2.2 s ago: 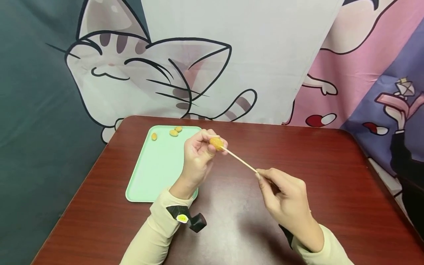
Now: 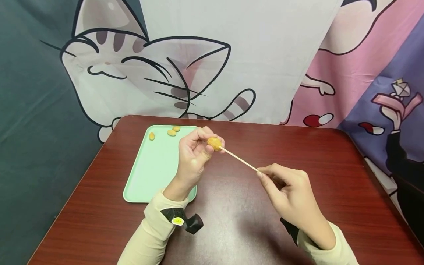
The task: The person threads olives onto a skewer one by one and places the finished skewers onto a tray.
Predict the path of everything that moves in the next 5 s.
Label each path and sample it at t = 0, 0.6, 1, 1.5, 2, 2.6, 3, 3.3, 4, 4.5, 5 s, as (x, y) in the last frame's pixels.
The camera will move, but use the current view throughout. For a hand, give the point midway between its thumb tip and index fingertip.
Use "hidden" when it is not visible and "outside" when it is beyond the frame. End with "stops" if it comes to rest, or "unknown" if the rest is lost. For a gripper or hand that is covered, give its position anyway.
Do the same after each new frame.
wooden skewer: (257, 171) (256, 170) (253, 174) (255, 164) (251, 167) (252, 162) (251, 166) (252, 164) (252, 161) (247, 156) (245, 157)
dark yellow olive: (215, 144) (215, 145) (216, 145) (217, 139) (217, 140) (218, 137) (219, 139) (219, 140) (226, 141) stops
left hand: (214, 144) (215, 146) (212, 147) (214, 141) (214, 140) (216, 137) (215, 141) (217, 140) (226, 145) stops
right hand: (258, 175) (257, 176) (253, 180) (256, 169) (250, 171) (253, 166) (251, 172) (251, 170) (252, 166) (246, 161) (244, 161)

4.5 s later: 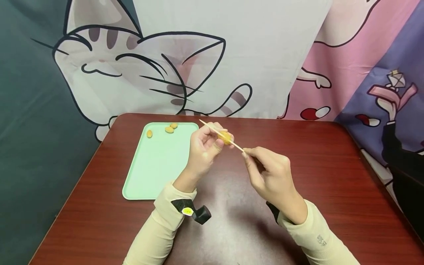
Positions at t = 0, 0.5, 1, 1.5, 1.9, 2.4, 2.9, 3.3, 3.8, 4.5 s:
wooden skewer: (243, 151) (241, 152) (240, 131) (238, 134) (235, 136) (246, 135) (249, 144) (256, 148) (275, 148) (293, 158)
dark yellow olive: (225, 138) (224, 139) (212, 122) (213, 126) (224, 132) (239, 133) (242, 141) (248, 145) (267, 146) (283, 155)
large pale yellow olive: (169, 130) (169, 130) (169, 130) (169, 130) (169, 130) (169, 130) (169, 130) (168, 128) (202, 113) (217, 129)
left hand: (224, 139) (224, 141) (213, 121) (213, 127) (224, 133) (224, 130) (169, 128) (171, 126) (204, 113) (223, 127)
right hand: (243, 155) (241, 156) (244, 137) (250, 141) (245, 142) (254, 142) (258, 151) (264, 154) (283, 156) (301, 165)

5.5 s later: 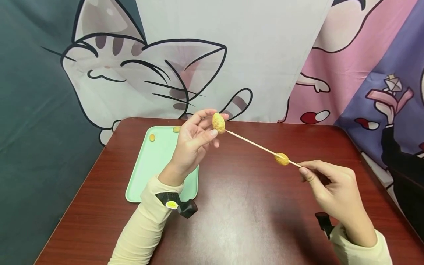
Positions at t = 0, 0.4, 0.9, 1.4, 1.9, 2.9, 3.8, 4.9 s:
wooden skewer: (291, 163) (289, 162) (290, 164) (293, 165) (292, 168) (279, 168) (272, 167) (268, 164)
dark yellow olive: (282, 159) (279, 158) (280, 160) (283, 162) (282, 163) (270, 163) (263, 161) (259, 158)
large pale yellow olive: (219, 123) (220, 123) (215, 129) (215, 129) (217, 131) (221, 133) (216, 129) (216, 128)
left hand: (215, 123) (217, 122) (214, 128) (215, 130) (215, 132) (218, 136) (218, 134) (215, 130)
right hand: (300, 168) (296, 167) (298, 169) (303, 172) (303, 175) (288, 174) (279, 173) (273, 170)

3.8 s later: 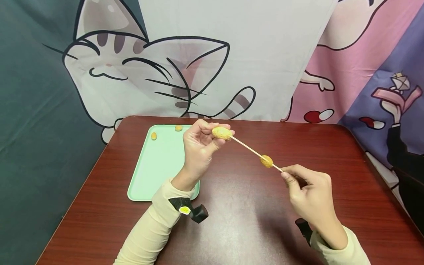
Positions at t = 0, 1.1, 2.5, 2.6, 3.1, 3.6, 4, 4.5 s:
wooden skewer: (276, 167) (272, 164) (255, 147) (256, 148) (259, 152) (257, 155) stops
dark yellow olive: (266, 161) (262, 158) (245, 141) (247, 143) (251, 147) (249, 149) (249, 147) (248, 152)
large pale yellow olive: (222, 132) (218, 130) (206, 116) (207, 116) (209, 123) (209, 126) (213, 127) (220, 130)
left hand: (221, 134) (218, 130) (204, 114) (204, 114) (207, 120) (206, 124) (212, 125) (218, 130)
right hand: (282, 173) (276, 170) (259, 157) (261, 158) (266, 160) (264, 164) (266, 162) (261, 165)

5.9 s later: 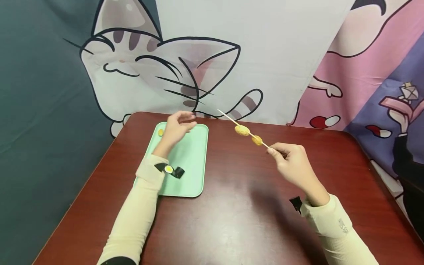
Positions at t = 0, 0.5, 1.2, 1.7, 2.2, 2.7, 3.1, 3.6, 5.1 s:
wooden skewer: (264, 144) (264, 152) (279, 158) (289, 162) (287, 161) (285, 161) (289, 162) (286, 163) (286, 165)
dark yellow olive: (257, 140) (256, 147) (271, 153) (280, 157) (278, 157) (277, 157) (280, 157) (277, 157) (278, 160)
large pale yellow olive: (242, 130) (242, 138) (254, 143) (262, 146) (260, 146) (259, 146) (262, 146) (259, 147) (259, 149)
yellow olive: hidden (185, 126) (211, 113) (220, 115) (219, 121) (222, 117) (228, 118) (226, 118) (224, 120)
left hand: (194, 118) (186, 124) (211, 114) (220, 114) (217, 121) (219, 116) (224, 117) stops
right hand: (267, 151) (267, 159) (282, 165) (293, 170) (289, 170) (289, 170) (292, 170) (290, 171) (291, 174)

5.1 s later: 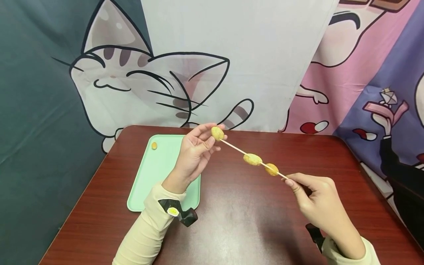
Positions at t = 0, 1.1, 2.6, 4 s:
wooden skewer: (280, 174) (282, 177) (323, 169) (276, 180)
dark yellow olive: (272, 169) (274, 171) (315, 160) (269, 171)
large pale yellow olive: (252, 159) (254, 160) (301, 143) (249, 160)
yellow olive: (217, 133) (216, 134) (181, 127) (210, 137)
left hand: (216, 131) (215, 134) (182, 128) (209, 138)
right hand: (285, 183) (286, 182) (318, 178) (281, 186)

